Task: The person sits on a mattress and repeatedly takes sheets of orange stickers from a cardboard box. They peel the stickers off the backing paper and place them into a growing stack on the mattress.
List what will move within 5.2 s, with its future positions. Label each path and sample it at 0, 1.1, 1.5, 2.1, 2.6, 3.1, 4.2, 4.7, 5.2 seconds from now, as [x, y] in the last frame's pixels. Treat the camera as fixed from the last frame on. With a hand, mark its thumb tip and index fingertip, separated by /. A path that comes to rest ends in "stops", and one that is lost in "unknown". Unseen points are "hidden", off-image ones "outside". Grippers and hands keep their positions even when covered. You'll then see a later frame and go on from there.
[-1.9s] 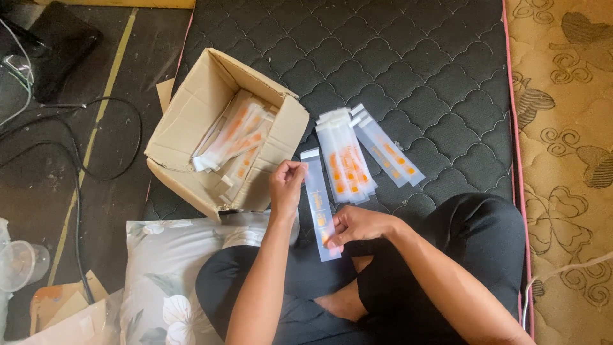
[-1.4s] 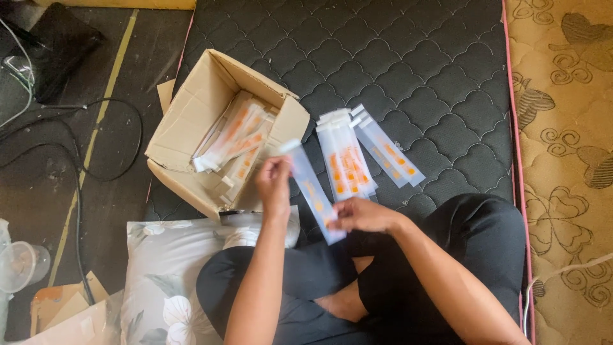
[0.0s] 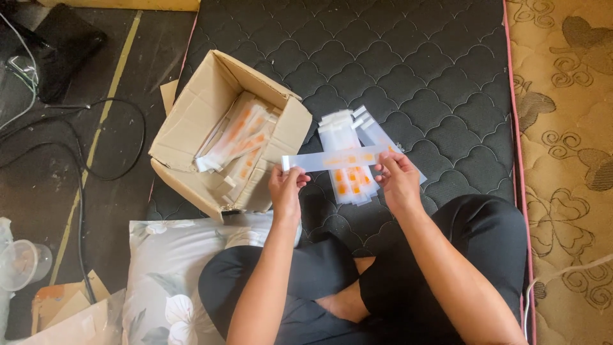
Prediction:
translucent sheet with orange stickers: [340, 159] [340, 158] [340, 157] [360, 173] [351, 198] [323, 200] [319, 200] [318, 200] [342, 188]
left hand: [303, 168]/[295, 167] [295, 164]/[294, 166] [296, 164]/[294, 166] [323, 197]/[322, 197] [340, 188]/[340, 184] [299, 158]/[299, 158] [297, 155]/[297, 155] [297, 159]/[298, 157] [328, 196]/[330, 196]
right hand: [382, 156]/[384, 155] [383, 155]/[384, 153] [383, 154]/[384, 154] [390, 151]/[389, 151] [342, 182]/[343, 180] [324, 214]/[325, 218] [329, 231]/[325, 231] [329, 232]/[326, 230] [343, 187]/[344, 190]

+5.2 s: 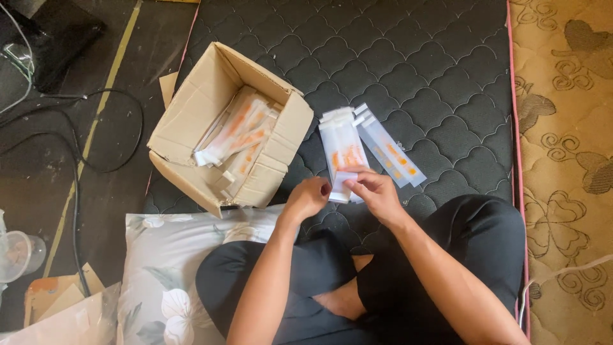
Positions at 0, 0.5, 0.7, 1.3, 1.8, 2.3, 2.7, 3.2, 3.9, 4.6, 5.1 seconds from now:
translucent sheet with orange stickers: [342, 185] [340, 176] [333, 184] [318, 179] [319, 178] [335, 185] [339, 173] [331, 164] hidden hidden hidden
translucent sheet with orange stickers: [392, 146] [392, 146] [392, 146] [392, 146] [392, 146] [392, 146] [397, 139] [387, 136] [386, 143] [372, 144] [367, 144]
translucent sheet with orange stickers: [380, 153] [380, 153] [380, 153] [380, 153] [380, 153] [380, 153] [380, 153] [377, 128] [379, 141] [379, 152] [361, 147]
left hand: [328, 193]/[330, 193] [332, 172]/[332, 171] [320, 164]/[321, 164] [308, 157]/[308, 157] [308, 158]/[308, 157] [324, 170]/[323, 169] [324, 160]/[323, 158] [326, 164]/[318, 159] [345, 173]/[335, 148] [345, 176]/[338, 157] [345, 178]/[336, 158]
right hand: [344, 184]/[344, 187] [353, 169]/[335, 176] [343, 180]/[331, 185] [332, 215]/[330, 227] [331, 219]/[327, 231] [347, 216]/[355, 221] [370, 167]/[378, 157] [380, 154]/[381, 156] [382, 160]/[393, 150] [385, 157]/[389, 157] [371, 163]/[384, 157]

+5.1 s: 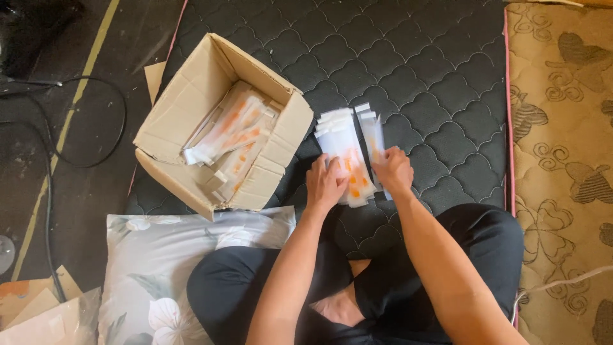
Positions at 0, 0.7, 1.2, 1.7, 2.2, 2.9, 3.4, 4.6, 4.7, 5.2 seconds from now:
translucent sheet with orange stickers: [377, 154] [377, 154] [376, 154] [371, 152] [359, 148] hidden hidden hidden hidden hidden
translucent sheet with faint orange stickers: hidden hidden hidden hidden hidden hidden [296, 119] [406, 146] stops
left hand: [346, 180]/[337, 159] [347, 178]/[340, 160] [345, 175]/[335, 158] [346, 173]/[336, 157] [350, 172]/[341, 158] [343, 165]/[327, 149] [229, 135]/[234, 128] [212, 156]/[216, 149] [223, 159]/[226, 149] [197, 133]/[150, 122]
right hand: [372, 165]/[385, 159] [353, 170]/[362, 165] [374, 158]/[379, 157] [372, 153]/[378, 146] [353, 167]/[360, 162] [378, 155]/[378, 153] [253, 122]/[246, 108] [250, 177]/[252, 173] [253, 174]/[255, 171] [221, 132]/[228, 135]

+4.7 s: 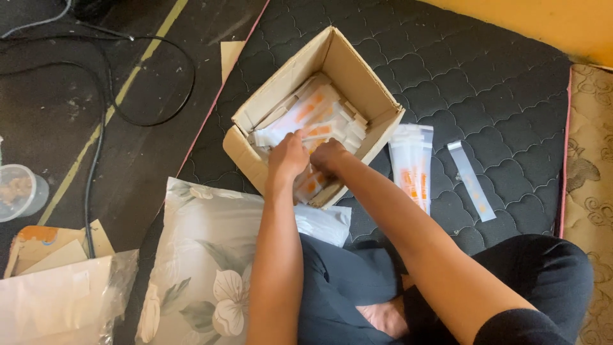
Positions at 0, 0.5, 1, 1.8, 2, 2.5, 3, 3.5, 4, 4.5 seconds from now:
translucent sheet with bright orange stickers: hidden [300, 106] [428, 123] [486, 167] [474, 175] [455, 175] [451, 177] [446, 176] stops
left hand: [303, 148]/[304, 139] [304, 117]/[263, 95] [397, 154]/[395, 152] [441, 172]/[425, 161] [424, 175]/[419, 171] [409, 170]/[409, 167] [407, 171]/[408, 169] [399, 169]/[398, 168] [398, 167]/[398, 163] [401, 166]/[402, 162]
right hand: [319, 170]/[319, 167] [315, 121]/[318, 125] [422, 126]/[421, 123] [513, 170]/[507, 173] [511, 179]/[505, 179] [494, 180]/[487, 178] [492, 182]/[488, 180] [486, 182]/[486, 181] stops

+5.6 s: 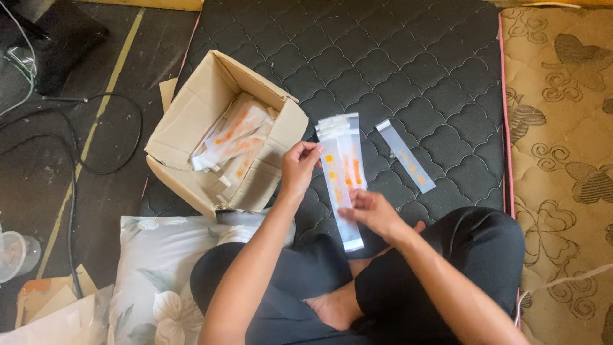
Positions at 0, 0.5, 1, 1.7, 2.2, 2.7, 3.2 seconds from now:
translucent sheet with bright orange stickers: [339, 196] [323, 195] [326, 199] [327, 196] [326, 195] [355, 163] [380, 183]
left hand: [322, 149]/[321, 147] [304, 152]/[303, 150] [312, 154]/[312, 152] [307, 153]/[307, 151] [306, 152]/[305, 151] [307, 162]/[305, 160] [334, 188]/[328, 189]
right hand: [339, 214]/[342, 205] [328, 226]/[333, 221] [325, 232]/[331, 227] [327, 230]/[334, 225] [329, 228]/[334, 224] [387, 169]/[386, 167] [362, 181]/[363, 187]

